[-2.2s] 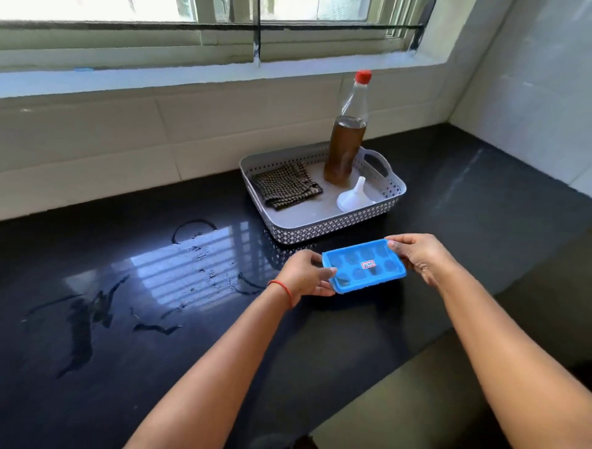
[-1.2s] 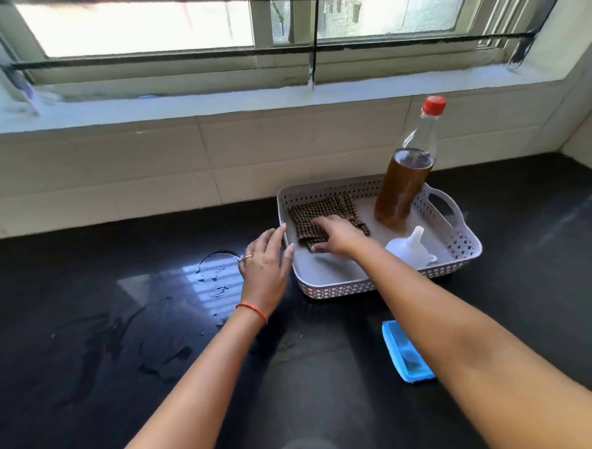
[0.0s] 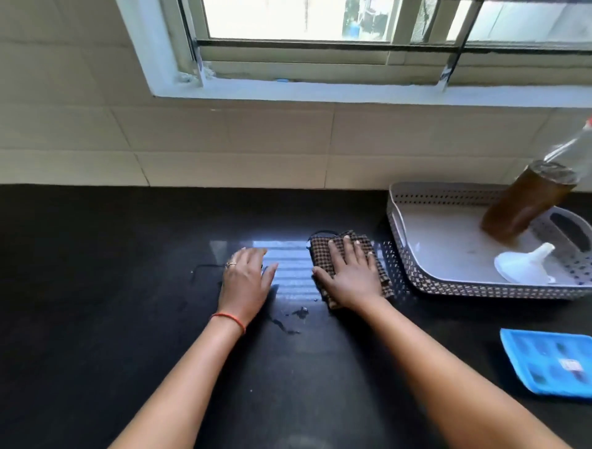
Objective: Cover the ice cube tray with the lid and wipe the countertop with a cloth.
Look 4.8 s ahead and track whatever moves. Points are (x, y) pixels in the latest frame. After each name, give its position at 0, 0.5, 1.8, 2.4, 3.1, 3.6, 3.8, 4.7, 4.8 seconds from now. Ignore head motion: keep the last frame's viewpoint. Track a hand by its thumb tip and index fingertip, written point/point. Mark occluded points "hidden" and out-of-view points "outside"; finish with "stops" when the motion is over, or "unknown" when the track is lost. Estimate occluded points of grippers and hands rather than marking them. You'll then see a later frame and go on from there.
brown checkered cloth: (348, 268) (336, 251) (336, 288) (224, 332) (160, 444) (427, 435) outside (233, 250) (207, 273)
left hand: (273, 266)/(262, 255) (240, 263)/(234, 253) (232, 308)/(237, 307) (165, 293)/(182, 284) (97, 351)/(118, 341) (244, 398)/(243, 366) (244, 397)/(243, 365) (189, 321)/(203, 306) (156, 315)/(174, 301)
right hand: (316, 265)/(333, 241) (311, 247)/(319, 226) (314, 285)/(318, 257) (186, 336)/(188, 301) outside/(94, 442) (387, 405)/(394, 363) (347, 445)/(370, 397) (206, 255)/(210, 229) (177, 287)/(176, 259)

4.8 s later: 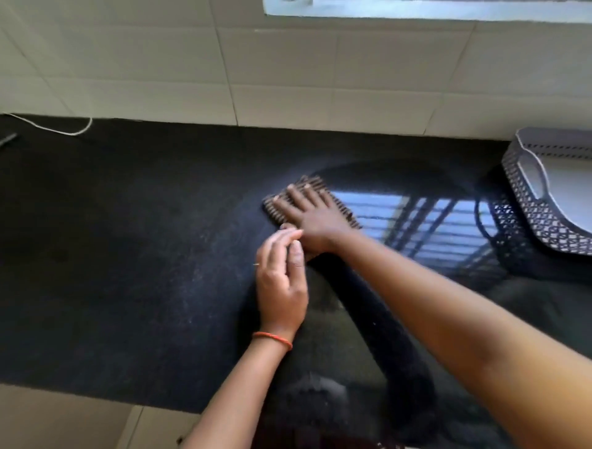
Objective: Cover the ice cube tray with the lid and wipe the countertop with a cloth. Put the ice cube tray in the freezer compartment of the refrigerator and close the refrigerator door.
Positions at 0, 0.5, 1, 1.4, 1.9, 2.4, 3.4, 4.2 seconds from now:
brown checkered cloth: (310, 213) (424, 412) (522, 297) (505, 249) outside outside outside hidden
left hand: (292, 242)/(300, 232) (329, 232)/(338, 230) (492, 247)/(474, 214) (481, 196)/(480, 208) (568, 160)/(585, 156) (584, 158)/(560, 148) outside outside
right hand: (281, 224)/(276, 197) (393, 447)/(362, 394) (530, 267)/(506, 243) (582, 222)/(513, 231) outside outside outside unknown

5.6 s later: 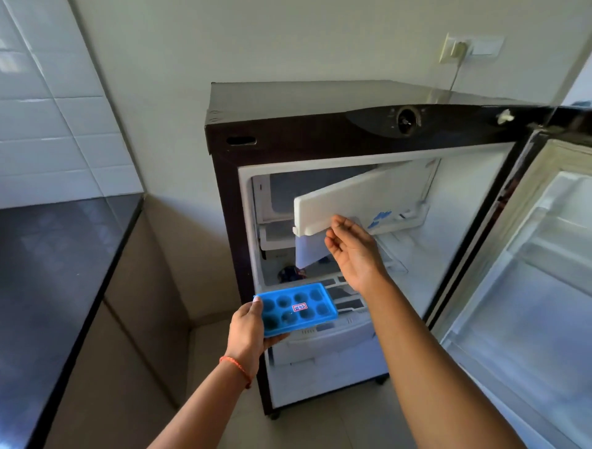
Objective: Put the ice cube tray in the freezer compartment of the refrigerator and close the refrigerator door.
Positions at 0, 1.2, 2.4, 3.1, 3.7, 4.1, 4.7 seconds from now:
blue ice cube tray with lid: (295, 308) (332, 202) (318, 180) (329, 180) (329, 180) hidden hidden
white freezer compartment flap: (365, 206) (460, 205) (460, 205) (460, 205) (424, 234) (354, 199) (348, 187)
left hand: (259, 298)/(270, 301) (300, 197)/(302, 200) (301, 181)/(295, 184) (378, 239)/(388, 218) (317, 139)/(305, 103) (278, 146)/(293, 109) (286, 143)/(292, 105)
right hand: (333, 224)/(333, 216) (360, 204)/(362, 193) (347, 181)/(347, 176) (448, 237)/(442, 230) (452, 236)/(439, 239) (308, 193)/(300, 176) (322, 208)/(305, 174)

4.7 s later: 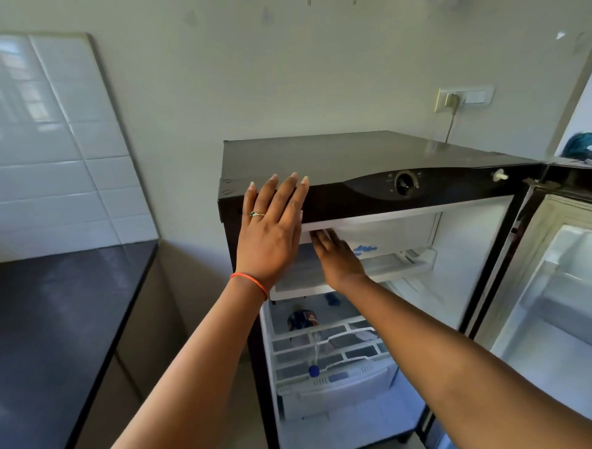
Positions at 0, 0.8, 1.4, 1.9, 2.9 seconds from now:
white freezer compartment flap: (356, 238) (347, 247) (347, 247) (347, 247) hidden
dark refrigerator door with white inner shelves: (546, 310) (546, 310) outside hidden (393, 410)
left hand: (294, 211)/(299, 178) (418, 331)/(402, 297) (540, 415)/(514, 369) outside (265, 246)/(257, 218)
right hand: (331, 260)/(314, 228) outside outside outside (288, 258)/(284, 209)

